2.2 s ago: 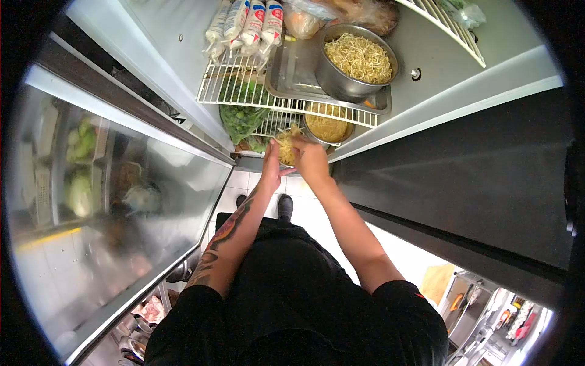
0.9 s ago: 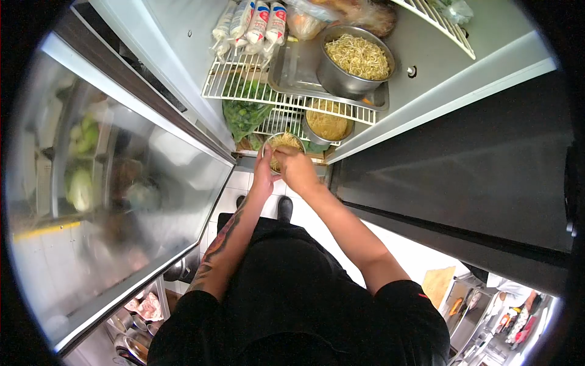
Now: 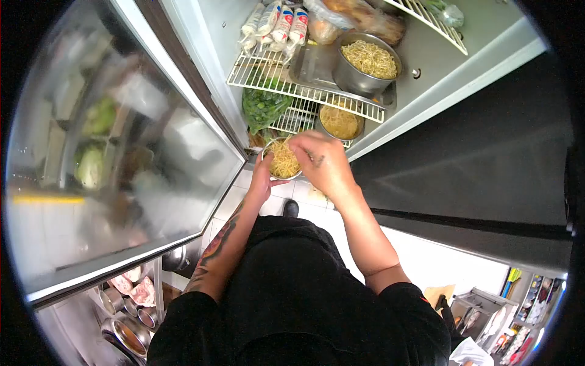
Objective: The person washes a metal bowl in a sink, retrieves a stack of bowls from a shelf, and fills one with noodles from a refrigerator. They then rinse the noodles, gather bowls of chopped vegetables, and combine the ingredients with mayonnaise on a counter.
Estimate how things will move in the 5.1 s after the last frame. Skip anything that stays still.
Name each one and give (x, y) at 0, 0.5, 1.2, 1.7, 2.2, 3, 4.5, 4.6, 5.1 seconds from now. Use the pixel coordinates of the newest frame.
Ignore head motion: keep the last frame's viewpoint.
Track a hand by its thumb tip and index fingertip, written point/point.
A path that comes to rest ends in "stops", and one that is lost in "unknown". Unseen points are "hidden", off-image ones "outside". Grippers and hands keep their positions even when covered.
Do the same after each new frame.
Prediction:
small metal pot of yellow noodles: (283, 158) (279, 183) (262, 216) (304, 252) (358, 278) (373, 296) (431, 353) (433, 355) (444, 356)
glass refrigerator door: (114, 160) (114, 160) (114, 160) (114, 160) (114, 139) (137, 233) hidden hidden hidden
left hand: (272, 151)/(273, 146) (265, 176)/(270, 170) (242, 211)/(251, 202) (291, 253)/(295, 240) (161, 243)/(152, 231) (296, 282)/(291, 266) (461, 285)/(459, 279) (466, 310)/(465, 310) (458, 359)/(451, 357)
right hand: (293, 151)/(290, 148) (286, 175)/(281, 164) (267, 236)/(266, 231) (318, 267)/(316, 252) (367, 291)/(370, 277) (379, 308)/(378, 298) (433, 359)/(429, 359) (436, 361)/(430, 362) (446, 363)/(442, 362)

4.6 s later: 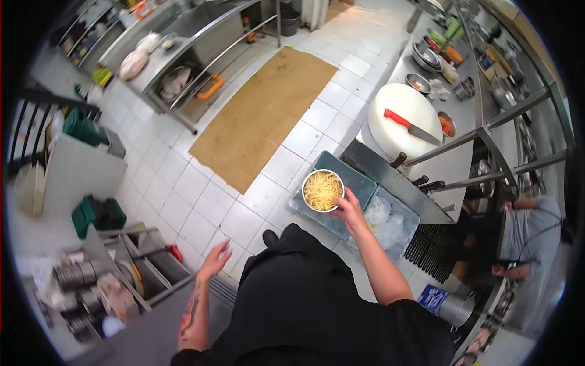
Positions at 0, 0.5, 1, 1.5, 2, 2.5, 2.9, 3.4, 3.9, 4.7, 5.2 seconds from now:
small metal pot of yellow noodles: (323, 190) (284, 130) (208, 59) (188, 33) (171, 42) (160, 37) (160, 37) (160, 37) (160, 37) (175, 19) (187, 11)
small steel bowl for noodle scraps: (169, 40) (169, 40) (169, 40) (164, 42) (152, 48) (148, 37) (151, 28) (164, 17) (219, 34) stops
small clump of noodle scraps: hidden (166, 42) (166, 42) (166, 41) (155, 46) (148, 34) hidden hidden hidden hidden hidden
left hand: (230, 250)/(227, 238) (258, 106)/(268, 113) (179, 61)/(186, 64) (161, 50)/(163, 52) (151, 54)/(153, 60) (146, 44)/(147, 45) (148, 36)/(148, 37) (163, 23)/(162, 26) (160, 44)/(159, 49) (174, 27)/(174, 28) (186, 17)/(186, 19)
right hand: (336, 197)/(337, 184) (292, 120)/(294, 119) (212, 49)/(214, 52) (191, 26)/(192, 29) (174, 34)/(174, 38) (154, 23)/(153, 23) (153, 35)/(152, 35) (171, 19)/(169, 20) (220, 30)/(221, 30) (182, 15)/(183, 17) (193, 12)/(194, 12)

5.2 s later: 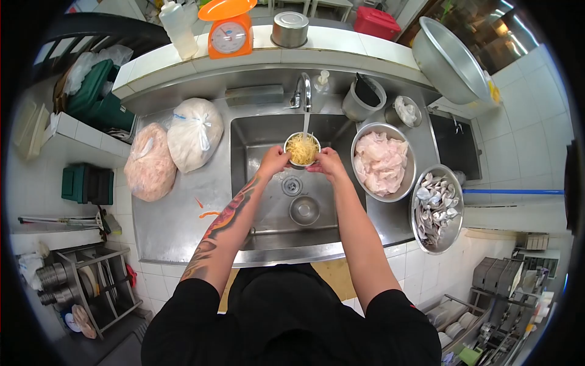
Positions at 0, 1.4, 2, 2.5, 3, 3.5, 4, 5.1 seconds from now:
small metal pot of yellow noodles: (302, 149) (304, 152) (305, 149) (308, 170) (333, 251) (374, 356) outside (489, 308)
left hand: (291, 152)/(288, 154) (299, 156)/(304, 149) (281, 109)/(278, 107) (285, 139)/(284, 132) (315, 237)/(313, 232) (371, 342)/(375, 340) (406, 363)/(409, 362) (485, 301)/(487, 299)
right hand: (313, 152)/(317, 150) (309, 156)/(314, 154) (311, 157)/(316, 155) (314, 179)/(320, 178) (336, 258)/(343, 254) (371, 362)/(388, 359) outside outside

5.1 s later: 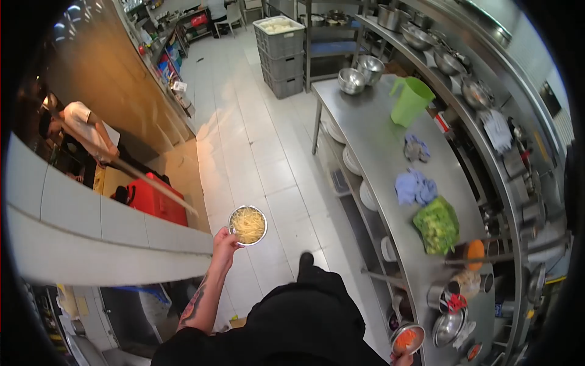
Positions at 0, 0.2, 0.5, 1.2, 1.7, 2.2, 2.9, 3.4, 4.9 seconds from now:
small metal pot of yellow noodles: (248, 225) (231, 172) (220, 118) (281, 35) (328, 20) (354, 18) stops
steel bowl for carrot sticks: (408, 339) (390, 257) (344, 131) (317, 71) (336, 46) (369, 39) (389, 31) (386, 30) (362, 26)
bunch of carrot sticks: (405, 340) (388, 256) (340, 128) (317, 72) (336, 47) (369, 40) (388, 30) (385, 30) (364, 26)
left hand: (238, 235)/(232, 233) (222, 187)/(217, 186) (213, 133)/(209, 133) (273, 41)/(271, 40) (325, 25)/(323, 25) (353, 22)/(350, 22) (350, 22)/(348, 23) (349, 26)/(348, 27) (357, 23)/(362, 30)
right hand: (405, 343)/(406, 341) (397, 264)/(396, 262) (355, 133)/(354, 132) (325, 81)/(328, 82) (342, 55)/(344, 56) (373, 47)/(374, 49) (395, 34)/(393, 34) (391, 33)/(390, 34) (368, 30)/(369, 32)

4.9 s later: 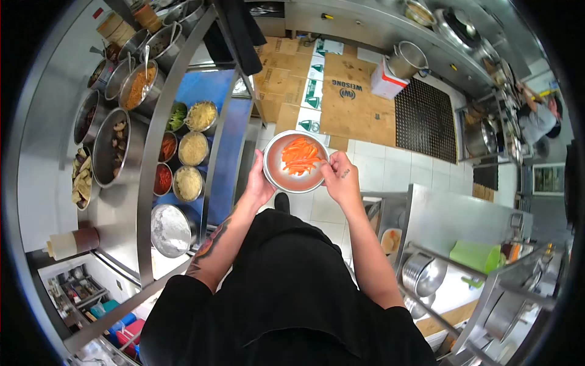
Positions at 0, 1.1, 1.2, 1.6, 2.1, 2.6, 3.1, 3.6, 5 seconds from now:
steel bowl for carrot sticks: (296, 162) (421, 341) (425, 337) (441, 312) (428, 337) (366, 336) (295, 321) (269, 223) (238, 210)
bunch of carrot sticks: (301, 156) (420, 338) (425, 334) (438, 311) (428, 336) (359, 342) (289, 333) (261, 243) hidden
steel bowl of diced orange vegetables: hidden (401, 338) (409, 336) (427, 314) stops
left hand: (255, 147)/(280, 145) (402, 324)/(400, 328) (411, 323)/(409, 325) (425, 303)/(423, 300) (420, 340)/(418, 335) (349, 335)/(339, 335) (272, 319)/(264, 318) (247, 230)/(244, 237) (225, 225)/(228, 227)
right hand: (323, 160)/(330, 163) (421, 347)/(419, 345) (427, 344)/(426, 341) (444, 320)/(441, 319) (438, 336)/(438, 335) (361, 346)/(366, 337) (305, 331)/(293, 325) (263, 261)/(260, 232) (180, 146)/(182, 151)

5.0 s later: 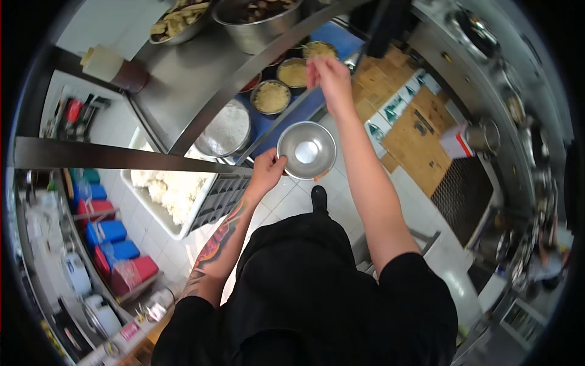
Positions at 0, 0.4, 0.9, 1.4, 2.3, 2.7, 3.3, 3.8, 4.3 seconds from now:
steel bowl for carrot sticks: (306, 150) (337, 231) (345, 342) (377, 353) (363, 360) (350, 363) (347, 357) (345, 354) (339, 349)
steel bowl of diced orange vegetables: (380, 353) (380, 353) (380, 353) (380, 353) (378, 349) (384, 359) (348, 355) (346, 350) (341, 346)
left hand: (284, 155)/(284, 160) (318, 228)/(318, 227) (332, 338)/(330, 335) (367, 352)/(365, 352) (354, 360)/(352, 360) (344, 361)/(342, 360) (341, 355)/(340, 354) (335, 353)/(336, 352) (327, 348)/(327, 347)
right hand: (313, 56)/(308, 62) (356, 260)/(365, 253) (339, 350)/(345, 348) outside (383, 355)/(387, 357) (392, 365)/(391, 365) outside (386, 358)/(388, 359) outside

